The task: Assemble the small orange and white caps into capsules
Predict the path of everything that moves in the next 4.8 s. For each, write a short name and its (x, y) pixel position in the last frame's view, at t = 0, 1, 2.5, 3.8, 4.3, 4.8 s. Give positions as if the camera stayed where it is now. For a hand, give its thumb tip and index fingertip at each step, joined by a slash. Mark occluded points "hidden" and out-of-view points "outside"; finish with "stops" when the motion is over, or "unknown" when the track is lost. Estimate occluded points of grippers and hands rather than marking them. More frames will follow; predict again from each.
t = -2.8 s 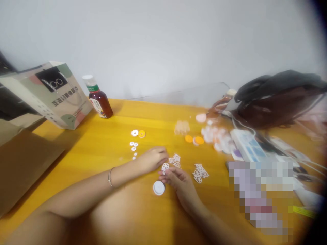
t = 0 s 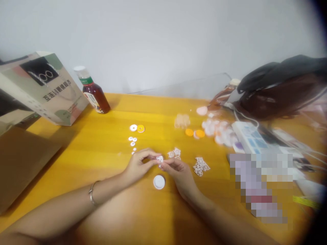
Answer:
small white patterned tile: (161, 161) (161, 163) (157, 171) (163, 165) stops
small white patterned tile: (159, 159) (160, 160) (156, 170) (162, 163) stops
small white patterned tile: (171, 154) (171, 154) hidden (159, 163) stops
left hand: (159, 161)/(160, 157) (162, 160)/(160, 160) (173, 159)/(175, 158) (158, 163)/(161, 158) stops
right hand: (162, 164)/(162, 165) (162, 163)/(163, 166) (160, 174)/(164, 173) (164, 163)/(164, 160) stops

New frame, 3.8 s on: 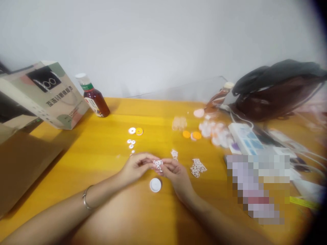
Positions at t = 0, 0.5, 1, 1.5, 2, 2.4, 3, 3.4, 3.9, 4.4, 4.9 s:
round white cap with orange base: (155, 184) (155, 184) (155, 184) (155, 184) (155, 184) (155, 184) (158, 173) (159, 167) stops
left hand: (155, 164)/(158, 160) (156, 163)/(158, 159) (157, 164)/(158, 160) (157, 163)/(158, 160) (158, 161)/(157, 160) (158, 161)/(157, 159) (154, 161)/(155, 158) (156, 164)/(157, 162) (158, 168)/(159, 168) (157, 166)/(157, 167) (156, 138)/(158, 129)
right hand: (161, 164)/(161, 162) (160, 165)/(160, 161) (160, 165)/(160, 161) (159, 166)/(159, 160) (159, 165)/(158, 160) (158, 165)/(157, 161) (156, 179)/(157, 172) (156, 171)/(155, 164) (156, 171)/(155, 165) (157, 171)/(155, 163) (159, 172)/(159, 161)

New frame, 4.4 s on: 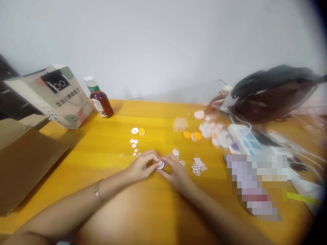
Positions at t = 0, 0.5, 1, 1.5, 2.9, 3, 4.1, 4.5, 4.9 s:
round white cap with orange base: (161, 165) (163, 164) (165, 165) (165, 163) (167, 162) (167, 162) (167, 167) (164, 172) (165, 167)
clear plastic dome cover: hidden hidden (176, 127) (165, 132) (165, 157) (165, 157) (166, 159) (164, 162) (165, 159)
left hand: (160, 164)/(160, 164) (159, 137)/(160, 129) (178, 134)/(179, 128) (165, 134)/(167, 129) (162, 160)/(166, 151) (162, 160)/(166, 151) (160, 156)/(165, 153) (161, 159)/(164, 156) (162, 157)/(163, 154)
right hand: (159, 169)/(157, 161) (161, 169)/(161, 160) (163, 169)/(163, 159) (163, 167)/(163, 157) (164, 165)/(164, 157) (164, 165)/(164, 157) (166, 166)/(164, 166) (167, 169)/(164, 174) (166, 167)/(163, 168)

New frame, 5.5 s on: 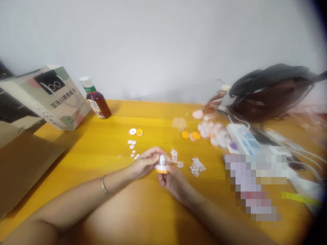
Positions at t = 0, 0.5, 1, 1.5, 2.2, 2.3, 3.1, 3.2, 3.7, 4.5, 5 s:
round white cap with orange base: (162, 169) (162, 167) (163, 167) (162, 169) (162, 170) (162, 170) (162, 164) (164, 163) (166, 163) (166, 165) (166, 162)
left hand: (158, 155)/(165, 155) (158, 154)/(165, 154) (158, 154)/(163, 146) (157, 154)/(163, 146) (164, 161)/(165, 161) (163, 162)/(165, 162) (159, 155)/(164, 152) (160, 158)/(166, 152) (165, 166)/(168, 164) (165, 166)/(167, 165) (165, 164)/(165, 167)
right hand: (166, 165)/(162, 172) (165, 166)/(163, 169) (163, 166)/(162, 169) (162, 168)/(160, 168) (162, 169)/(162, 171) (162, 170)/(162, 173) (166, 164)/(160, 168) (166, 164)/(161, 167) (170, 163)/(165, 167) (172, 158)/(161, 165) (170, 163)/(163, 165)

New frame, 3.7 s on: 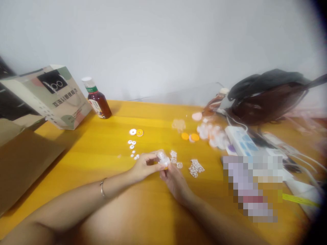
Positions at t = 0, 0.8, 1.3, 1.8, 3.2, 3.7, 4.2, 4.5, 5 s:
small white gear disc: (131, 147) (131, 147) (131, 147) (131, 147) (131, 147) (131, 147) (131, 147) (131, 147) (140, 158)
left hand: (164, 166)/(167, 164) (165, 166)/(167, 165) (164, 164)/(165, 167) (164, 164)/(167, 156) unknown
right hand: (169, 163)/(164, 167) (172, 158)/(161, 165) (169, 163)/(163, 165) (166, 165)/(167, 154) unknown

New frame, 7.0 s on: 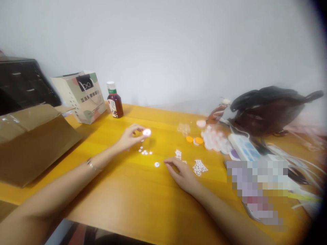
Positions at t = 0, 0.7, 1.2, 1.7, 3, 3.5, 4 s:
round white cap with center hole: (147, 133) (157, 164) stops
tiny metal pin: hidden hidden hidden (128, 149) (157, 152) (158, 156) (160, 156)
left hand: (146, 137)/(145, 132) (155, 167)/(158, 157) (124, 148)/(125, 149) (126, 150)/(128, 150) (157, 153)/(155, 153) (157, 157)/(157, 156) (157, 158)/(160, 153)
right hand: (169, 164)/(164, 164) (169, 164)/(164, 163) (169, 164)/(164, 164) (169, 164)/(164, 164) (162, 154)/(162, 155) (160, 158)/(161, 157) (162, 157)/(162, 158)

